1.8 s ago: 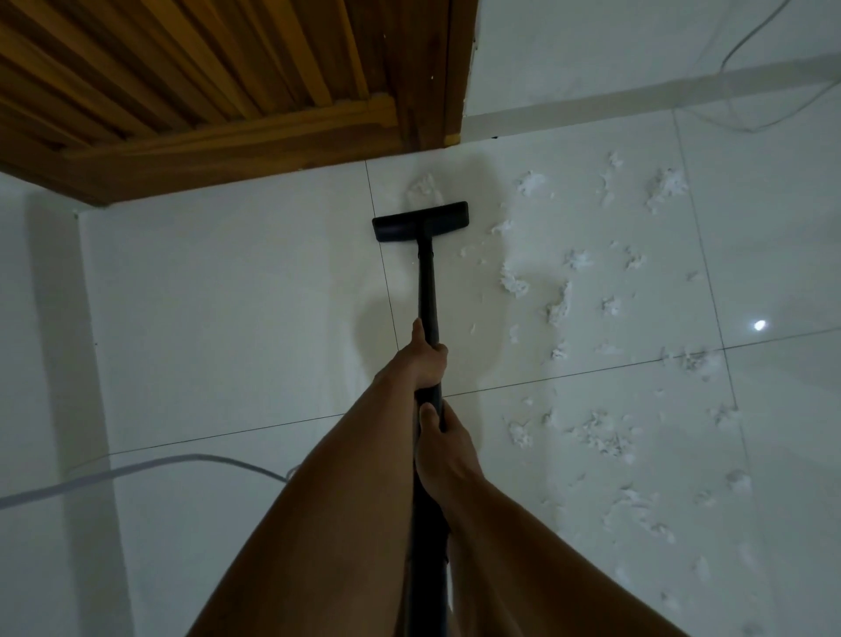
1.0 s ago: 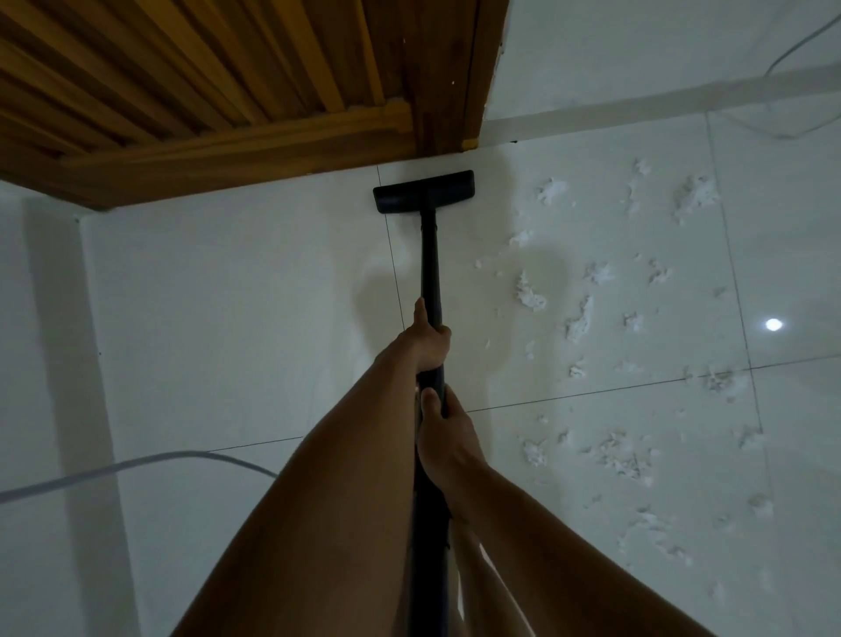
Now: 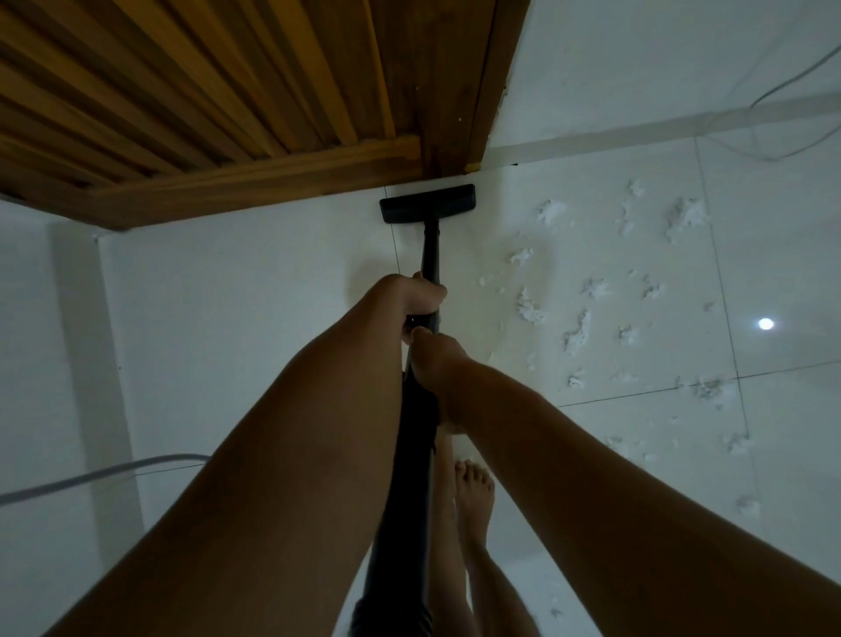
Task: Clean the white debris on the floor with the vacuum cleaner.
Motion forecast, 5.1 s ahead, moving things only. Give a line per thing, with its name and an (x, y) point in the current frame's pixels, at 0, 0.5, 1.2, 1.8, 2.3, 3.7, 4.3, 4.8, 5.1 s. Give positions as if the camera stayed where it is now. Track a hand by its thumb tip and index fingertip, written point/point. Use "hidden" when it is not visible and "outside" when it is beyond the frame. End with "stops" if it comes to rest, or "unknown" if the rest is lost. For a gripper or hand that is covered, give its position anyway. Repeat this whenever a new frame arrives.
black vacuum wand with floor nozzle: (431, 269) (434, 292) (439, 319) (467, 449) (475, 545) outside outside outside outside
left hand: (442, 292)/(429, 288) (442, 311)/(427, 309) (449, 338)/(433, 336) (474, 452)/(454, 433) (484, 544)/(465, 509) outside outside outside outside
right hand: (418, 336)/(410, 341) (417, 365)/(404, 372) (427, 403)/(412, 411) (463, 570)/(449, 567) outside outside outside outside outside

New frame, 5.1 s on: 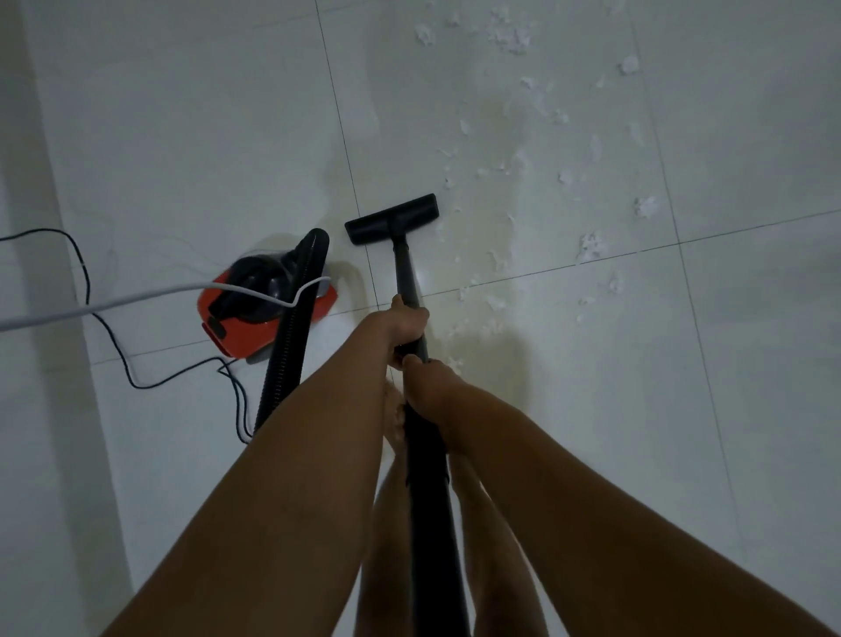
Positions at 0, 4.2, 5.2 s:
black vacuum wand with floor nozzle: (407, 290) (485, 454) (461, 388)
red and black vacuum canister: (264, 302) (318, 399) (311, 368)
left hand: (423, 314)/(405, 300) (493, 468)/(464, 430) (488, 431)/(459, 399)
right hand: (410, 363)/(401, 378) (512, 563)/(500, 547) (481, 470)/(480, 475)

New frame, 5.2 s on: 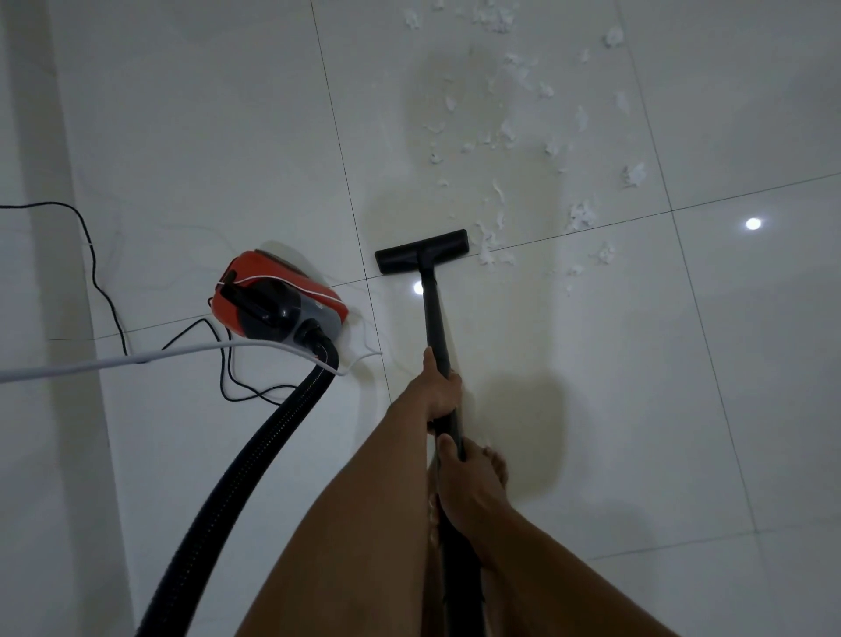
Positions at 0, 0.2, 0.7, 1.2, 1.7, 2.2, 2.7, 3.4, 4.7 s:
black vacuum wand with floor nozzle: (436, 341) (436, 329) (447, 297) (432, 236) (418, 190) (418, 140) (413, 77) (390, 1) outside
red and black vacuum canister: (277, 306) (277, 306) (283, 294) (279, 273) (276, 261) (279, 238) (269, 203) (244, 149) hidden
left hand: (457, 374)/(431, 347) (454, 362)/(426, 331) (467, 332)/(437, 305) (451, 277)/(424, 252) (435, 234)/(410, 212) (434, 188)/(408, 171) (432, 129)/(406, 117) (409, 60)/(387, 50) outside
right hand: (460, 429)/(460, 435) (452, 412)/(448, 409) (460, 378)/(453, 374) (442, 308)/(431, 324) (420, 254)/(410, 269) (432, 179)/(423, 201) (430, 91)/(424, 117) (390, 19)/(378, 46) outside

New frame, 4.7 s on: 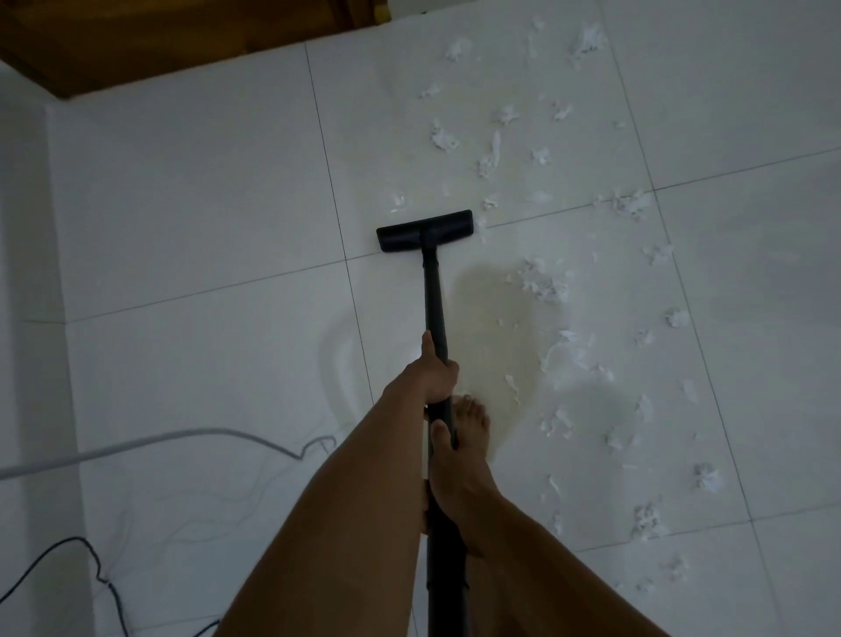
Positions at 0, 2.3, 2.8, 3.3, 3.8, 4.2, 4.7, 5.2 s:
black vacuum wand with floor nozzle: (435, 326) (408, 112) (409, 94) (403, 24) (420, 57) (438, 90) (439, 70) (439, 51)
left hand: (452, 366)/(425, 330) (417, 141)/(399, 122) (420, 124)/(400, 105) (417, 92)/(396, 75) (433, 111)/(412, 95) (447, 133)/(428, 115) (447, 117)/(427, 99) (445, 97)/(426, 81)

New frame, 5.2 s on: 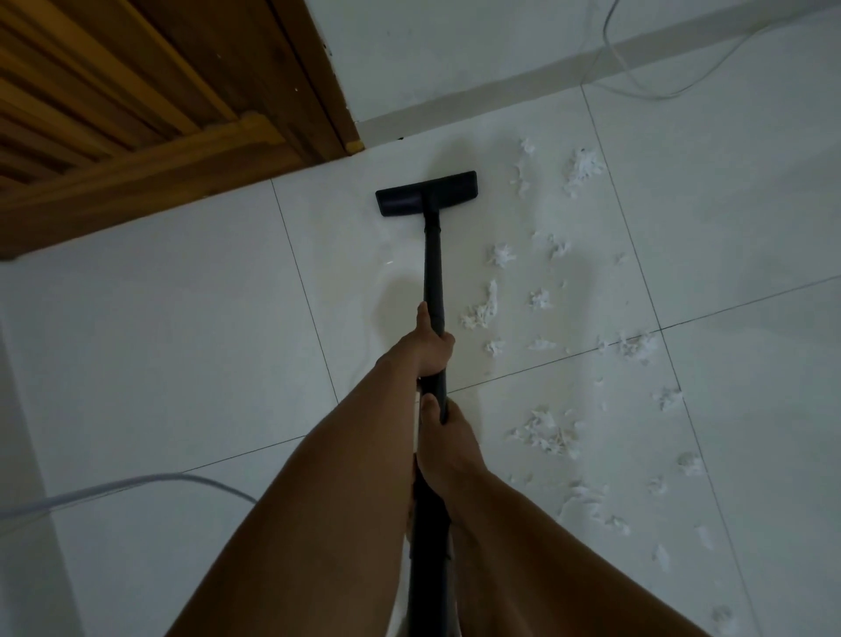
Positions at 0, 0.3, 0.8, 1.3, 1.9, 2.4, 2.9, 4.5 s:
black vacuum wand with floor nozzle: (435, 298) (432, 271) (417, 256) (410, 295) (405, 256) (388, 346) (417, 537) outside
left hand: (444, 338)/(420, 302) (446, 305)/(424, 278) (437, 288)/(417, 271) (428, 324)/(411, 303) (420, 284)/(403, 268) (405, 363)/(392, 345) (437, 535)/(415, 495) outside
right hand: (431, 393)/(420, 409) (431, 353)/(422, 365) (402, 331)/(394, 352) (393, 382)/(386, 399) (388, 331)/(384, 349) (365, 453)/(350, 483) outside outside

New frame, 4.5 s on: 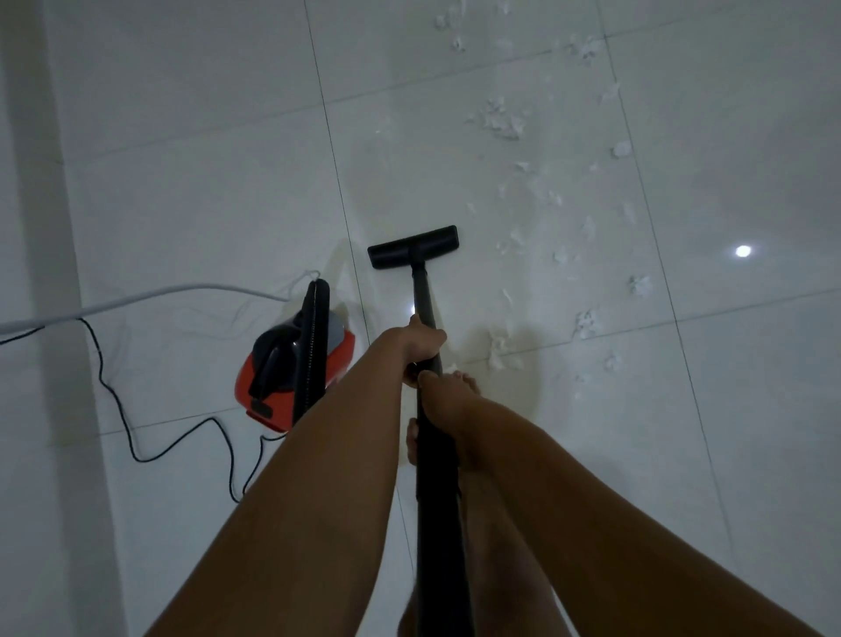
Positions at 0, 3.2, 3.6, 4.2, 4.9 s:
black vacuum wand with floor nozzle: (424, 310) (555, 507) (553, 488) (562, 455) (554, 417)
red and black vacuum canister: (292, 372) (335, 423) (339, 416) stops
left hand: (441, 337)/(422, 322) (578, 553)/(540, 501) (576, 535)/(540, 486) (566, 478)/(531, 436) (559, 436)/(526, 404)

